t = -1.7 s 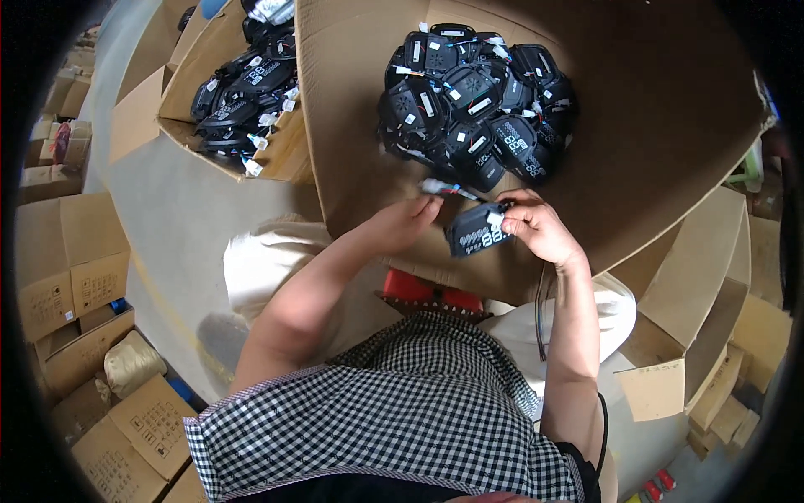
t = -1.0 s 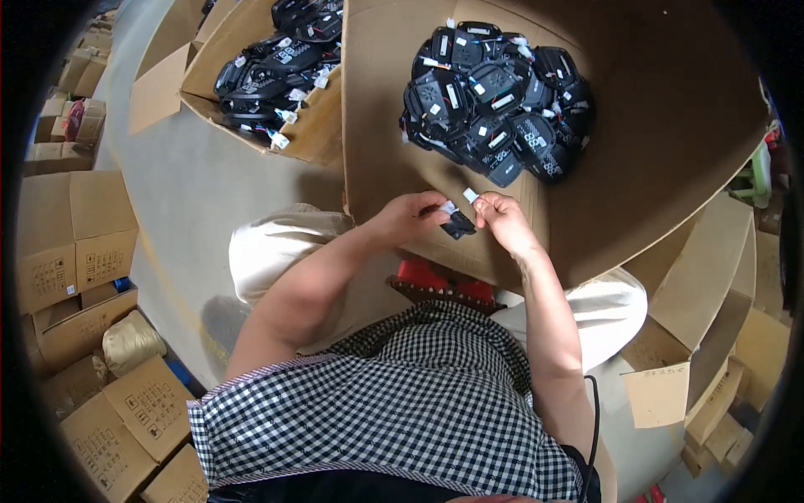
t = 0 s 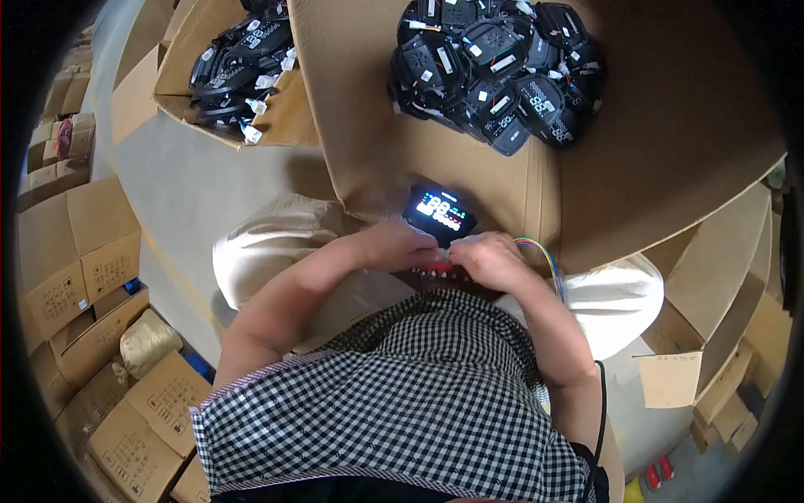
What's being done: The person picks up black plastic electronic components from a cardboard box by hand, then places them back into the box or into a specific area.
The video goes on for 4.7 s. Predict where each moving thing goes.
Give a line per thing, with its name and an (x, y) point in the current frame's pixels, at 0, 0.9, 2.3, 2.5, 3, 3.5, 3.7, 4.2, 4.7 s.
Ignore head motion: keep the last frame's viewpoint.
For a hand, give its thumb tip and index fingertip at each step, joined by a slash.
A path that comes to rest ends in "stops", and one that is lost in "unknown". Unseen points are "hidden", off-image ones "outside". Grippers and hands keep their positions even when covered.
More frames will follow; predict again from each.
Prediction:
test cable with white plug: (447, 254) (560, 166) (432, 262) (428, 267) (473, 168) (493, 147) (560, 170) (544, 201) (536, 197)
black display unit with connector: (440, 215) (445, 172) (397, 194) (392, 194) (379, 182) (399, 168) (387, 156) (429, 207) (407, 181)
black display unit with connector: hidden (507, 157) (446, 215) (443, 214) (431, 199) (421, 178) (418, 215) (452, 211) (444, 190)
black display unit with connector: hidden (439, 132) (439, 132) (439, 132) (439, 132) (467, 147) (497, 162) (499, 205) (493, 219)
left hand: (435, 263)/(428, 254) (442, 159)/(446, 169) (410, 266)/(421, 248) (402, 269)/(419, 250) (403, 253)/(419, 237) (429, 227)/(434, 217) (434, 184)/(435, 192) (424, 145)/(428, 140) (469, 245)/(467, 228)
right hand: (463, 253)/(460, 254) (558, 176)/(549, 175) (439, 264)/(440, 270) (434, 268)/(435, 276) (478, 184)/(474, 183) (493, 158)/(489, 156) (555, 182)/(547, 179) (546, 211)/(536, 209) (541, 201)/(536, 203)

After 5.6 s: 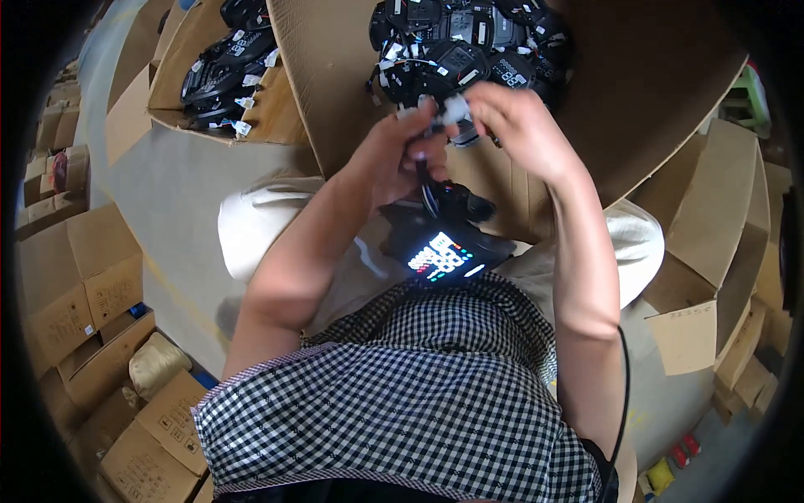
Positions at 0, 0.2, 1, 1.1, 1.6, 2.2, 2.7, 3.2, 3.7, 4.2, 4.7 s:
test cable with white plug: (459, 108) (435, 86) (456, 156) (457, 142) (495, 139) (510, 126) (478, 100) (449, 220) (454, 231) (436, 81) (428, 89)
black display unit with connector: (446, 254) (422, 231) hidden hidden hidden hidden hidden hidden hidden hidden hidden
black display unit with connector: hidden hidden (460, 117) (460, 117) (465, 127) (476, 121) (460, 130) (446, 169) (430, 183) (420, 174) (409, 163)
left hand: (424, 103)/(447, 133) (411, 78)/(435, 105) (200, 29)/(194, 25) (210, 55)/(210, 41) (394, 140)/(399, 136) (434, 176)/(429, 165) (431, 180)/(426, 168) (444, 206)/(447, 190) (444, 239)/(443, 227) (406, 137)/(400, 138) (405, 151)/(405, 144)
right hand: (472, 111)/(464, 117) (446, 89)/(439, 101) (464, 159)/(464, 157) (467, 147)/(467, 147) (501, 141)/(501, 141) (509, 130)/(509, 129) (479, 110)/(480, 112) (465, 225)/(463, 222) (460, 234)/(459, 243) (443, 86)/(444, 87) (438, 97)/(438, 96)

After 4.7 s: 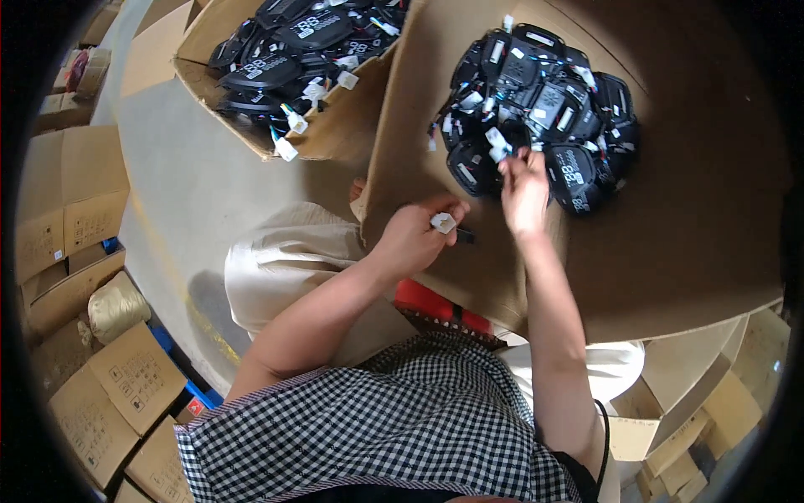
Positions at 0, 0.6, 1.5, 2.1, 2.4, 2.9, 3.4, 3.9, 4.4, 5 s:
test cable with white plug: (499, 155) (528, 248) (454, 271) (427, 294) (503, 184) (507, 177) (497, 281) (493, 289) (469, 271) (517, 166)
black display unit with connector: (462, 235) (421, 196) (421, 214) (415, 219) (408, 208) (424, 195) (449, 201) (453, 226) (443, 210) (444, 207)
black display unit with connector: (515, 138) (519, 242) (455, 229) (450, 236) (443, 225) (454, 198) (466, 206) (472, 238) (464, 222) (468, 217)
black display unit with connector: (474, 167) (474, 167) (474, 167) (474, 167) (474, 167) (480, 186) (480, 282) (481, 320) (464, 304) (487, 239)
left hand: (462, 220)/(461, 209) (470, 249)/(473, 225) (428, 274)/(443, 252) (396, 283)/(420, 280) (427, 271)/(438, 260) (455, 240)/(460, 235) (483, 239)/(496, 220) (470, 296)/(475, 286) (458, 282)/(457, 272) (457, 282)/(461, 269)
right hand: (505, 167)/(505, 165) (534, 264)/(534, 262) (460, 281)/(455, 286) (446, 304)/(448, 301) (508, 196)/(506, 195) (512, 184)/(510, 183) (494, 290)/(498, 286) (502, 301)/(495, 300) (486, 280)/(485, 276) (517, 172)/(515, 168)

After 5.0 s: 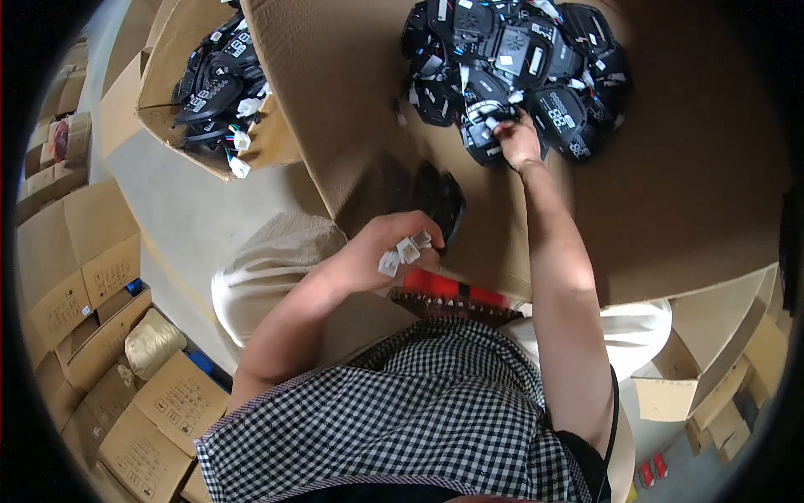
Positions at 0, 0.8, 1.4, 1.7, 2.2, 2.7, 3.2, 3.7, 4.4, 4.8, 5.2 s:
test cable with white plug: (492, 123) (484, 232) (497, 275) (464, 274) (447, 279) (443, 285) (418, 301) (453, 291) (439, 278) (426, 286) (422, 282)
black display unit with connector: (392, 186) (382, 163) (386, 191) (367, 196) (363, 207) (367, 193) (363, 207) (111, 184) hidden hidden hidden
black display unit with connector: (427, 189) (434, 226) (428, 197) (404, 194) (400, 198) (399, 196) (398, 206) (128, 172) hidden hidden hidden
black display unit with connector: (448, 207) (438, 234) (443, 215) (430, 210) (432, 216) (433, 216) (430, 221) (164, 154) hidden hidden hidden
black display unit with connector: (486, 132) (486, 206) (472, 235) (461, 225) (460, 230) (458, 231) (454, 247) (186, 153) hidden hidden hidden
left hand: (431, 260)/(432, 246) (441, 187)/(450, 169) (444, 267)/(455, 252) (439, 275)/(444, 256) (415, 280)/(434, 262) (414, 289)/(429, 272) (393, 303)/(412, 285) (41, 173)/(64, 120) (437, 128)/(438, 92) (435, 94)/(409, 73) (457, 130)/(441, 117)
right hand: (494, 130)/(492, 126) (500, 238)/(502, 233) (499, 287)/(501, 281) (471, 288)/(472, 288) (453, 289)/(453, 288) (452, 290)/(447, 299) (425, 310)/(429, 307) (464, 298)/(463, 308) (445, 287)/(438, 293) (432, 293)/(427, 291) (430, 290)/(427, 287)

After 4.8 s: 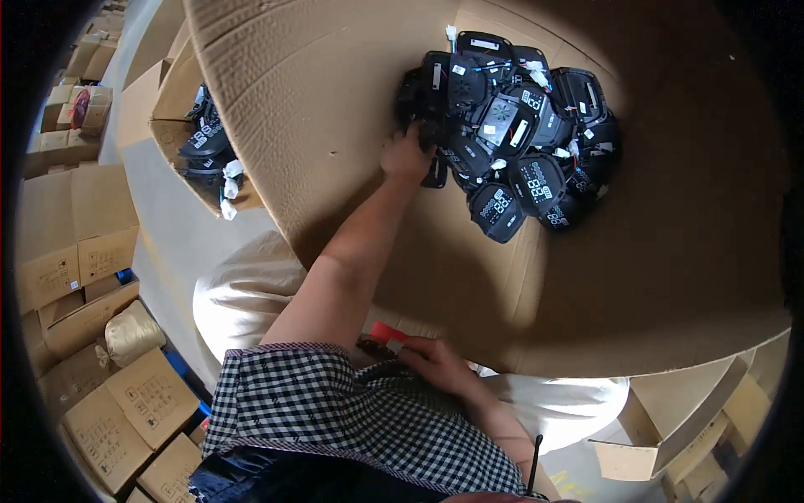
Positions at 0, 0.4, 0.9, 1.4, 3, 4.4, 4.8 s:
test cable with white plug: (394, 346) (391, 343) (407, 354) (466, 327) (460, 314) (489, 339) (438, 360)
black display unit with connector: (432, 169) (429, 177) (447, 280) (425, 252) (425, 305) (402, 305) (399, 305)
black display unit with connector: hidden hidden (484, 291) (482, 281) (482, 281) (448, 309) (446, 314)
left hand: (434, 153)/(413, 127) (448, 198)/(435, 180) (454, 295)/(450, 287) (412, 293)/(428, 285) (417, 338)/(422, 325) (439, 341)/(448, 324) (423, 358)/(434, 346)
right hand: (399, 354)/(395, 350) (397, 351)/(396, 347) (412, 361)/(414, 354) (473, 339)/(473, 337) (466, 328)/(465, 322) (487, 350)/(476, 349) (442, 361)/(444, 367)

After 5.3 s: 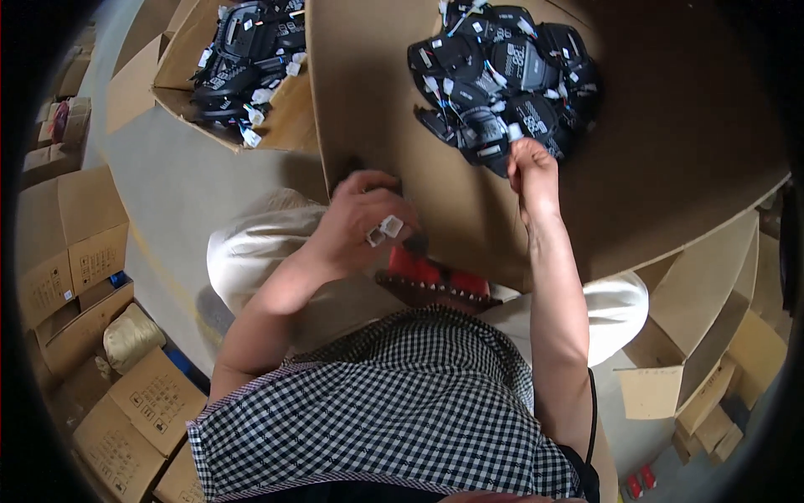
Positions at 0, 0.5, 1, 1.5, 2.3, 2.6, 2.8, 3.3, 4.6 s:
test cable with white plug: (515, 132) (454, 128) (502, 177) (467, 249) (476, 269) (485, 259) (483, 249) (544, 210) (478, 207)
black display unit with connector: (377, 189) (399, 172) (405, 164) (395, 175) (399, 193) (397, 186) (393, 182) (399, 156) (239, 60)
black display unit with connector: (412, 239) (431, 231) (436, 177) (433, 183) (437, 190) (440, 183) (438, 182) (423, 222) (264, 51)
black display unit with connector: (484, 131) (476, 107) (458, 158) (493, 216) (488, 219) (485, 224) (485, 223) (474, 200) hidden
left hand: (405, 231)/(413, 223) (455, 205)/(458, 208) (464, 213)/(461, 204) (467, 249)/(478, 229) (467, 260)/(468, 251) (473, 233)/(463, 238) (472, 228)/(461, 234) (452, 170)/(451, 179) (224, 9)/(214, 9)
right hand: (513, 144)/(504, 152) (465, 136)/(464, 138) (499, 189)/(494, 187) (453, 252)/(454, 248) (493, 277)/(494, 274) (493, 271)/(496, 271) (493, 260)/(498, 262) (537, 227)/(528, 224) (485, 217)/(477, 223)

